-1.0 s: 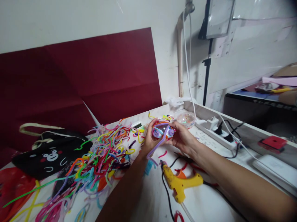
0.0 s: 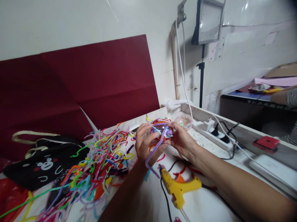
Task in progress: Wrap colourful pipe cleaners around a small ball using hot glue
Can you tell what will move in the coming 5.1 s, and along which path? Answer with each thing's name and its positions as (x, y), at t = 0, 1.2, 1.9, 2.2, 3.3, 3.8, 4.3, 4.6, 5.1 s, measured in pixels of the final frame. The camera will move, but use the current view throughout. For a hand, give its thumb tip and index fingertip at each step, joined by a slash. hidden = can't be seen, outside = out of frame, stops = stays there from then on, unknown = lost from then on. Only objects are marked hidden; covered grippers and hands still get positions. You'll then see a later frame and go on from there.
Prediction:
ball wrapped in colourful pipe cleaners: (161, 131) (161, 131) (161, 132) (161, 132) (156, 135) (155, 135) (156, 135) (154, 136) (132, 138)
left hand: (163, 144)/(158, 135) (156, 137)/(162, 136) (158, 138)/(163, 137) (150, 133)/(155, 129) (158, 133)/(154, 124) (158, 133)/(152, 125) (159, 134)/(151, 125) (155, 134)/(152, 126) (124, 133)/(124, 133)
right hand: (164, 125)/(165, 124) (164, 126)/(164, 125) (164, 126)/(164, 125) (164, 127)/(167, 127) (156, 137)/(158, 130) (159, 138)/(157, 128) (157, 136)/(159, 125) (155, 139)/(156, 128) (165, 154)/(165, 152)

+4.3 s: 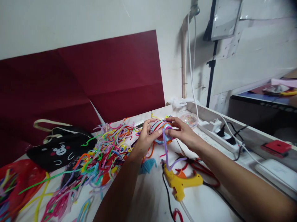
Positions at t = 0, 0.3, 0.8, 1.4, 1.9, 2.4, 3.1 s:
ball wrapped in colourful pipe cleaners: (161, 131) (159, 132) (137, 132) (133, 131) (136, 132) (138, 133) (139, 134)
yellow hot glue gun: (179, 182) (179, 182) (179, 182) (174, 184) (175, 182) (178, 180) (167, 141)
left hand: (164, 130)/(156, 121) (160, 129)/(157, 122) (130, 127)/(130, 127) (127, 128)/(126, 128) unknown
right hand: (162, 132)/(164, 121) (160, 134)/(162, 124) (169, 150)/(169, 148) (185, 205)/(170, 180) (177, 184)/(176, 180) (175, 184)/(181, 181) (170, 157)/(164, 152)

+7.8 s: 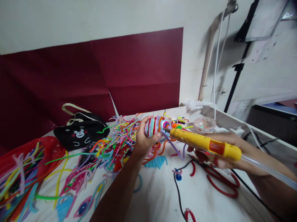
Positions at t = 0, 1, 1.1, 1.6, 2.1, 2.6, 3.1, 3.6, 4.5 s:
ball wrapped in colourful pipe cleaners: (156, 128) (145, 125) (145, 125) (152, 128) (156, 129) (156, 129) (157, 130) (158, 131) (161, 136)
yellow hot glue gun: (204, 144) (182, 187) (182, 192) stops
left hand: (162, 132)/(153, 119) (143, 123)/(139, 118) (144, 123)/(140, 119) (155, 128)/(147, 119) (160, 132)/(150, 122) (161, 131)/(151, 121) (160, 131)/(155, 122) (159, 131)/(156, 122) (161, 135)/(160, 130)
right hand: (209, 165)/(200, 160) (193, 197)/(171, 182) (194, 202)/(173, 191) (169, 136)/(166, 129) (162, 131)/(163, 123) (163, 131)/(164, 123) (162, 130)/(163, 123) (161, 131)/(162, 124) (163, 134)/(164, 130)

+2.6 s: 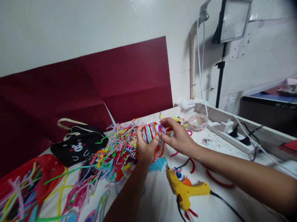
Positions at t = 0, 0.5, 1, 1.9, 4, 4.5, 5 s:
ball wrapped in colourful pipe cleaners: (152, 133) (153, 133) (154, 134) (159, 139) (145, 154) (154, 149) (157, 142)
left hand: (157, 134)/(146, 126) (156, 134)/(151, 126) (156, 135)/(152, 125) (159, 138)/(157, 132) (138, 147)/(147, 143) (146, 147)/(146, 136) (152, 141)/(149, 133)
right hand: (159, 134)/(159, 126) (158, 133)/(158, 126) (158, 133)/(158, 127) (160, 137)/(161, 133) unknown

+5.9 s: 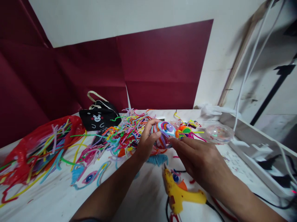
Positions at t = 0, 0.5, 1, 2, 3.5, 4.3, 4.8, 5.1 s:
ball wrapped in colourful pipe cleaners: (163, 134) (162, 134) (163, 134) (164, 134) (165, 136) (167, 138) stops
left hand: (161, 132)/(159, 124) (161, 134)/(157, 125) (162, 136)/(157, 126) (162, 137)/(158, 126) (162, 136)/(158, 127) (164, 138)/(161, 129) (168, 140)/(164, 131) (168, 140)/(165, 131)
right hand: (181, 145)/(166, 141) (176, 146)/(165, 145) (177, 146)/(163, 143) (175, 147)/(162, 141) (185, 132)/(176, 127) (175, 146)/(171, 127) (174, 148)/(169, 131) (175, 148)/(169, 131)

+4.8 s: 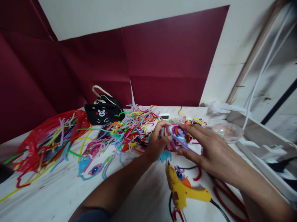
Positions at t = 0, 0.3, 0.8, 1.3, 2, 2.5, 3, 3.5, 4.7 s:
right hand: (179, 145)/(175, 127) (180, 144)/(175, 127) (180, 144)/(174, 127) (180, 144)/(174, 127) (179, 144)/(175, 129) (179, 143)/(175, 128) (178, 142)/(175, 126) (185, 138)/(175, 137) (183, 140)/(171, 142)

